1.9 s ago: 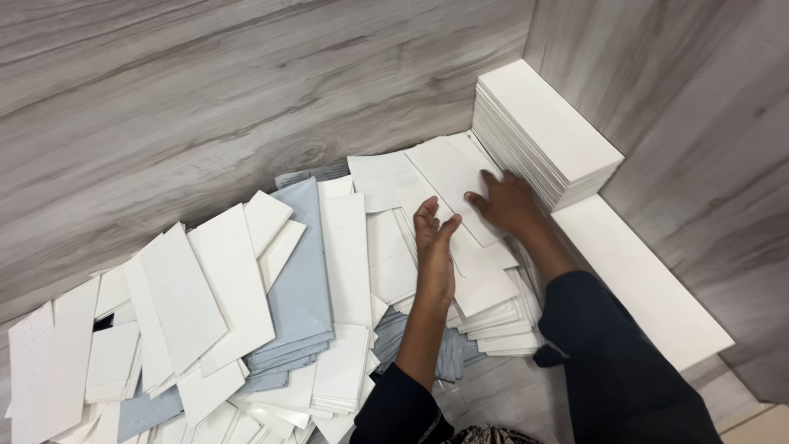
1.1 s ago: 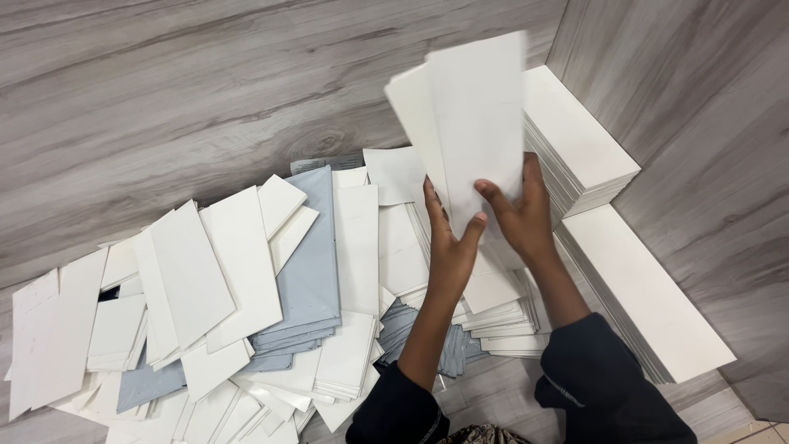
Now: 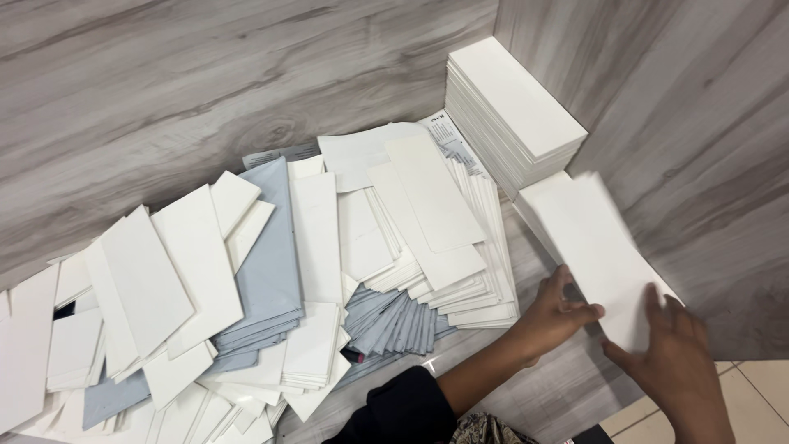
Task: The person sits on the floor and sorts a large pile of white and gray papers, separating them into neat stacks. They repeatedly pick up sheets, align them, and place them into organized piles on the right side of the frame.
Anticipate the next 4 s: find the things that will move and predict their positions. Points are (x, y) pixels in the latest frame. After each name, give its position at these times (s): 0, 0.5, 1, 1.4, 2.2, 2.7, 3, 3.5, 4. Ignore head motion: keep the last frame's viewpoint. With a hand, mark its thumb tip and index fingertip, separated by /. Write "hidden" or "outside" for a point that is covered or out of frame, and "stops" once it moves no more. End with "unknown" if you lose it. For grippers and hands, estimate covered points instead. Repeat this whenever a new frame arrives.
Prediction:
bunch of white paper sheets: (600, 257) (597, 251) (461, 231) stops
bunch of white paper sheets: (160, 279) (160, 279) (160, 279) (145, 279) (243, 253) (249, 252) (243, 245) (252, 253) (288, 261)
left hand: (606, 309)/(570, 265) (605, 307)/(565, 268) (493, 285)/(478, 230) (149, 276)/(110, 261) (233, 266)/(206, 242) (199, 268)/(171, 252) (206, 263)/(173, 246) (261, 283)/(236, 240) (221, 292)/(181, 273)
right hand: (601, 343)/(656, 285) (601, 315)/(635, 287) (566, 305)/(606, 254) (312, 299)/(307, 269) (236, 255)/(250, 236) (255, 252)/(272, 215) (249, 251)/(267, 226) (251, 257)/(269, 225) (301, 255)/(316, 222)

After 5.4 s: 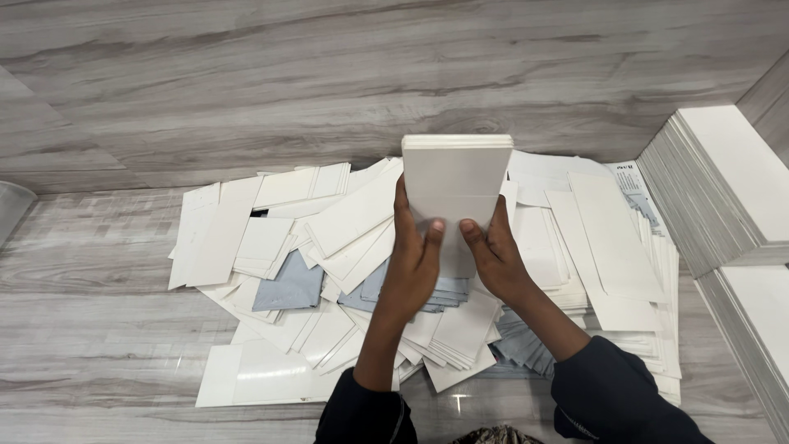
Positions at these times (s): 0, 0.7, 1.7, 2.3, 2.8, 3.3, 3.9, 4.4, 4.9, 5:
bunch of white paper sheets: (455, 197) (572, 238) outside (764, 324) stops
bunch of white paper sheets: (609, 243) (609, 243) (609, 243) (609, 243) (601, 256) (606, 279) (599, 276) (471, 259) (442, 253) (431, 245)
left hand: (443, 221)/(405, 176) (567, 276)/(539, 250) outside/(749, 340) outside/(771, 311) (601, 313)/(566, 272) (599, 319)/(568, 281) (564, 334)/(555, 297) (383, 243)/(347, 204) (399, 248)/(356, 208) (416, 260)/(372, 214)
right hand: (465, 225)/(478, 188) (552, 344)/(640, 278) outside outside (606, 269)/(623, 245) (621, 292)/(635, 272) (617, 290)/(602, 273) (481, 262)/(483, 247) (447, 254)/(456, 240) (446, 247)/(449, 241)

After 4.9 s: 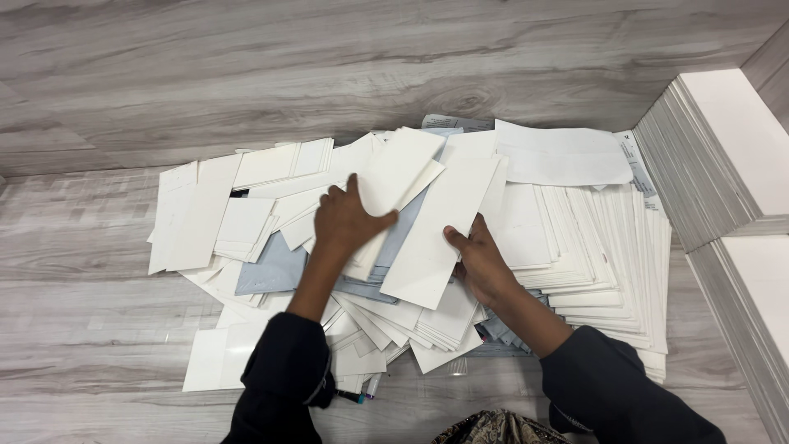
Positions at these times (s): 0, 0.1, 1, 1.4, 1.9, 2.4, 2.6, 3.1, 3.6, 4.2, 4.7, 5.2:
bunch of white paper sheets: (441, 224) (430, 216) (458, 138) (470, 155) (449, 162) (438, 170) (428, 168) (548, 257) outside outside outside outside
left hand: (397, 220)/(350, 179) (415, 232)/(367, 186) (443, 196)/(405, 148) (449, 206)/(414, 157) (514, 199)/(435, 115) (507, 201)/(385, 137) (489, 206)/(368, 141) (561, 244)/(520, 186) (764, 355)/(712, 308) outside/(755, 345) outside/(746, 321) (740, 361)/(715, 283)
right hand: (447, 226)/(456, 211) (446, 218)/(449, 211) (448, 195)/(470, 155) (456, 212)/(480, 174) (444, 217)/(453, 181) (449, 247)/(467, 197) (446, 248)/(462, 209) (554, 365)/(557, 262) outside outside outside (768, 387)/outside

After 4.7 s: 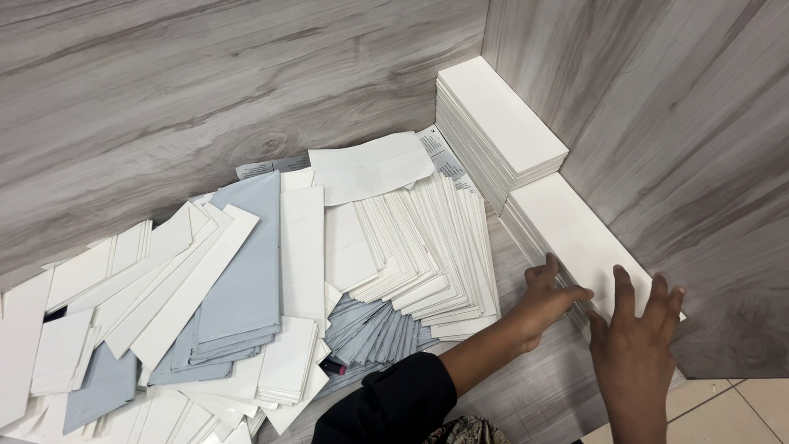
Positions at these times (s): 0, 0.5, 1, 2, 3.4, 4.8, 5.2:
bunch of white paper sheets: (592, 250) (516, 251) (516, 251) (516, 251) (516, 251) (516, 251) hidden
bunch of white paper sheets: (175, 277) (175, 277) (191, 280) (147, 278) (232, 196) (394, 237) (581, 254)
left hand: (593, 292)/(543, 261) (506, 309)/(479, 249) (133, 276)/(102, 260) (120, 280)/(109, 257) (210, 202)/(177, 191) (401, 259)/(375, 234) (570, 342)/(541, 272)
right hand: (588, 319)/(617, 274) (538, 320)/(571, 270) (251, 303)/(257, 283) (137, 237)/(178, 212) (231, 203)/(248, 167) (417, 331)/(457, 243) (591, 321)/(631, 279)

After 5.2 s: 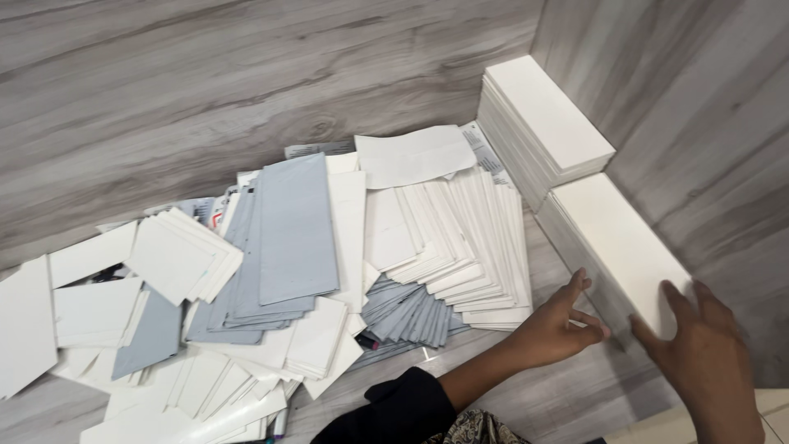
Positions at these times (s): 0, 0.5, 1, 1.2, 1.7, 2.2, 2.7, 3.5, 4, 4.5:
bunch of white paper sheets: (620, 250) (644, 247) (520, 221) stops
bunch of white paper sheets: (123, 281) (123, 281) (123, 281) (123, 281) (123, 281) (110, 283) (123, 281) (86, 275) (107, 246) (252, 182)
left hand: (603, 333)/(577, 266) (638, 305)/(591, 251) (579, 293)/(552, 235) (485, 300)/(464, 249) (105, 333)/(83, 324) (36, 326)/outside (50, 333)/(16, 358) outside (28, 307)/outside (199, 237)/(161, 217)
right hand: (624, 318)/(670, 280) (633, 317)/(680, 283) (590, 301)/(633, 255) (485, 286)/(497, 244) (224, 282)/(217, 258) (172, 265)/(201, 217) (173, 244)/(187, 219) (159, 239)/(182, 210) (178, 211)/(186, 181) (321, 178)/(334, 152)

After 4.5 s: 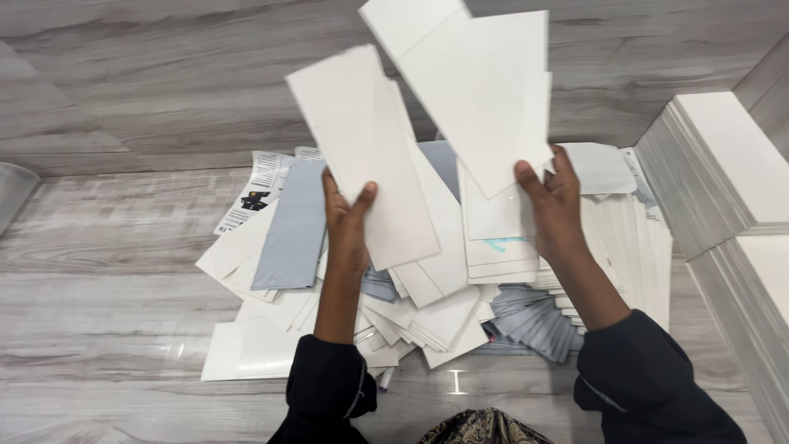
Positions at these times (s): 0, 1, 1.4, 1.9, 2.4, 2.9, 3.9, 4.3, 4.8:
bunch of white paper sheets: (432, 148) (436, 133) (451, 113) (469, 147) (460, 158) (445, 175) outside outside outside
left hand: (376, 186)/(343, 158) (399, 143)/(343, 123) (440, 137)/(352, 89) (471, 188)/(408, 124) (518, 173)/(455, 101) (503, 183)/(450, 121) outside outside outside
right hand: (516, 163)/(528, 140) (511, 124)/(515, 108) (477, 160)/(493, 130) (461, 193)/(486, 148) (458, 216)/(478, 164) (452, 243)/(459, 190) outside outside outside

